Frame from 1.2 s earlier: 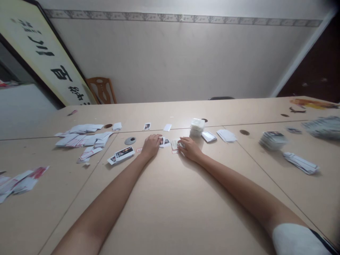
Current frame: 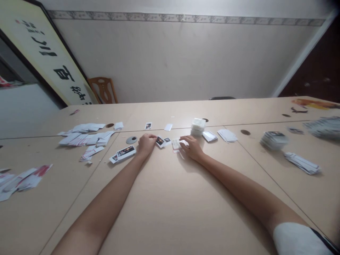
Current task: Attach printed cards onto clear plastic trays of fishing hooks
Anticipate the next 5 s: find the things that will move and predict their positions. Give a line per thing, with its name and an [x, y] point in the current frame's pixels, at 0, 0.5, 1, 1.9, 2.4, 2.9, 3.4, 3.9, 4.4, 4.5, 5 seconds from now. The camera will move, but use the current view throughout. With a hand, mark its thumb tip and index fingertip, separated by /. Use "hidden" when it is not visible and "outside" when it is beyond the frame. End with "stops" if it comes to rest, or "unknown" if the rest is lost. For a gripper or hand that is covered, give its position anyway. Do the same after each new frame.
black printed card with white border: [160, 142] [177, 140] [181, 141] [181, 141] [181, 142] [178, 142] [179, 144] [180, 147] [181, 146] [180, 147] [179, 150]
left hand: [157, 136]/[156, 137] [172, 138]/[173, 139] [176, 142]/[175, 141] [176, 143]/[175, 142] [177, 143]/[175, 142] [177, 143]/[176, 142] [178, 143]/[176, 143] [178, 144]/[176, 144] [177, 145]/[175, 143] [177, 145]/[174, 143] [178, 147]/[176, 145]
right hand: [181, 143]/[179, 142] [178, 145]/[179, 136] [176, 146]/[179, 139] [178, 147]/[179, 140] [178, 147]/[179, 140] [178, 146]/[181, 141] [177, 147]/[178, 143] [178, 148]/[183, 149] [179, 147]/[178, 144] [181, 142]/[179, 142] [178, 143]/[178, 146]

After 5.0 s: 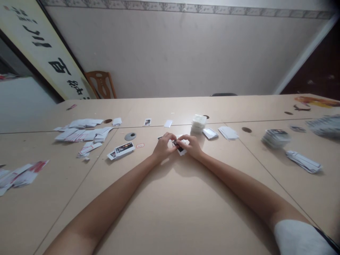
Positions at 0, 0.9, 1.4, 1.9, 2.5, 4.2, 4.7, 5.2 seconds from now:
black printed card with white border: [179, 147] [176, 140] [177, 141] [177, 141] [177, 140] [145, 123] stops
left hand: [178, 144]/[176, 142] [172, 140]/[173, 144] [173, 140]/[173, 145] [174, 141]/[174, 145] [175, 141]/[176, 143] [145, 119]/[143, 117] [146, 116]/[144, 117] [164, 142]/[165, 139]

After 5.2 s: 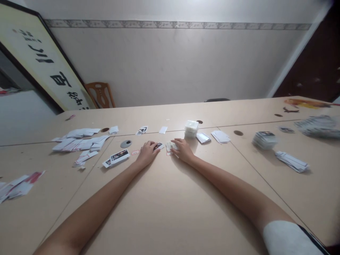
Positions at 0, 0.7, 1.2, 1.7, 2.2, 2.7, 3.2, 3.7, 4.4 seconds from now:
black printed sticker card: [158, 146] [164, 149] [160, 151] [159, 149] [161, 151] [162, 149] [157, 146] [151, 140] [157, 142]
white sticker backing paper: hidden hidden hidden hidden [165, 147] [167, 145] [169, 144] [167, 132] [160, 131]
left hand: [159, 149]/[160, 145] [169, 152]/[167, 141] [168, 150]/[166, 150] [167, 150]/[165, 150] [160, 145]/[161, 146] [158, 144]/[161, 142] [154, 140]/[153, 148] [148, 138]/[150, 144] [157, 143]/[156, 148]
right hand: [172, 149]/[170, 143] [169, 147]/[170, 150] [166, 152]/[166, 154] [165, 152]/[166, 155] [168, 149]/[169, 151] [171, 146]/[172, 147] [174, 142]/[176, 139] [171, 130]/[173, 130] [166, 139]/[166, 140]

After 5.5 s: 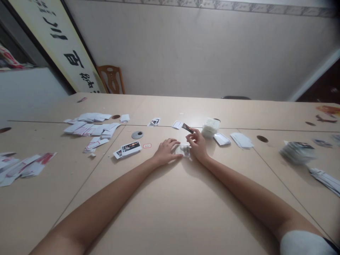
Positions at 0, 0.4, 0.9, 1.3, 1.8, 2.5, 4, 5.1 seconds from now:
clear plastic tray of fishing hooks: [183, 149] [179, 145] [178, 144] [178, 143] [178, 145] [178, 145] [184, 141] [183, 142]
left hand: [183, 156]/[181, 145] [181, 153]/[176, 141] [175, 140]/[172, 137] [182, 146]/[177, 143] [177, 146]/[178, 147] [175, 147]/[174, 149] [164, 134]/[167, 136] [172, 138]/[171, 141]
right hand: [188, 137]/[189, 130] [184, 139]/[189, 132] [184, 138]/[189, 132] [182, 139]/[183, 133] [181, 140]/[186, 135] [179, 141]/[186, 136] [188, 136]/[192, 131] [186, 137]/[192, 132]

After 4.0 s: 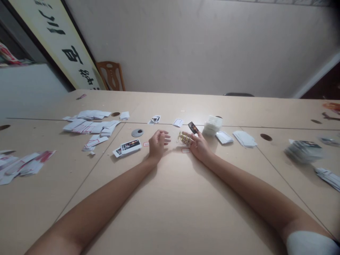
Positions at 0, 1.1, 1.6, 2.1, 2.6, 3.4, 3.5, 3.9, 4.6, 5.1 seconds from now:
left hand: [165, 132]/[167, 134] [173, 137]/[172, 139] stops

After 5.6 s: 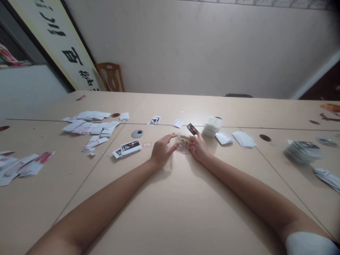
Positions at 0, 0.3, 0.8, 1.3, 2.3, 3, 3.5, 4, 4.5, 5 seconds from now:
black printed sticker card: [192, 130] [191, 130] [190, 128] [191, 127] [180, 141] [188, 97] [211, 72] [234, 76] [247, 99] [262, 96]
clear plastic tray of fishing hooks: [184, 142] [183, 142] [182, 142] [181, 143] [178, 144] [179, 108] [205, 76] [227, 92] [239, 113] [250, 114]
left hand: [180, 143]/[179, 136] [180, 150]/[183, 138] [177, 142]/[175, 131] [178, 142]/[176, 135] [175, 136]/[176, 137] [174, 101]/[172, 99] [200, 71]/[193, 62] [221, 88]/[214, 76] [239, 110]/[216, 93] [238, 96]/[223, 93]
right hand: [188, 137]/[193, 131] [188, 135]/[191, 131] [184, 141]/[189, 130] [188, 135]/[192, 131] [181, 140]/[182, 144] [191, 95]/[191, 105] [214, 63]/[210, 69] [238, 67]/[230, 73] [250, 93]/[244, 99] [259, 93]/[258, 100]

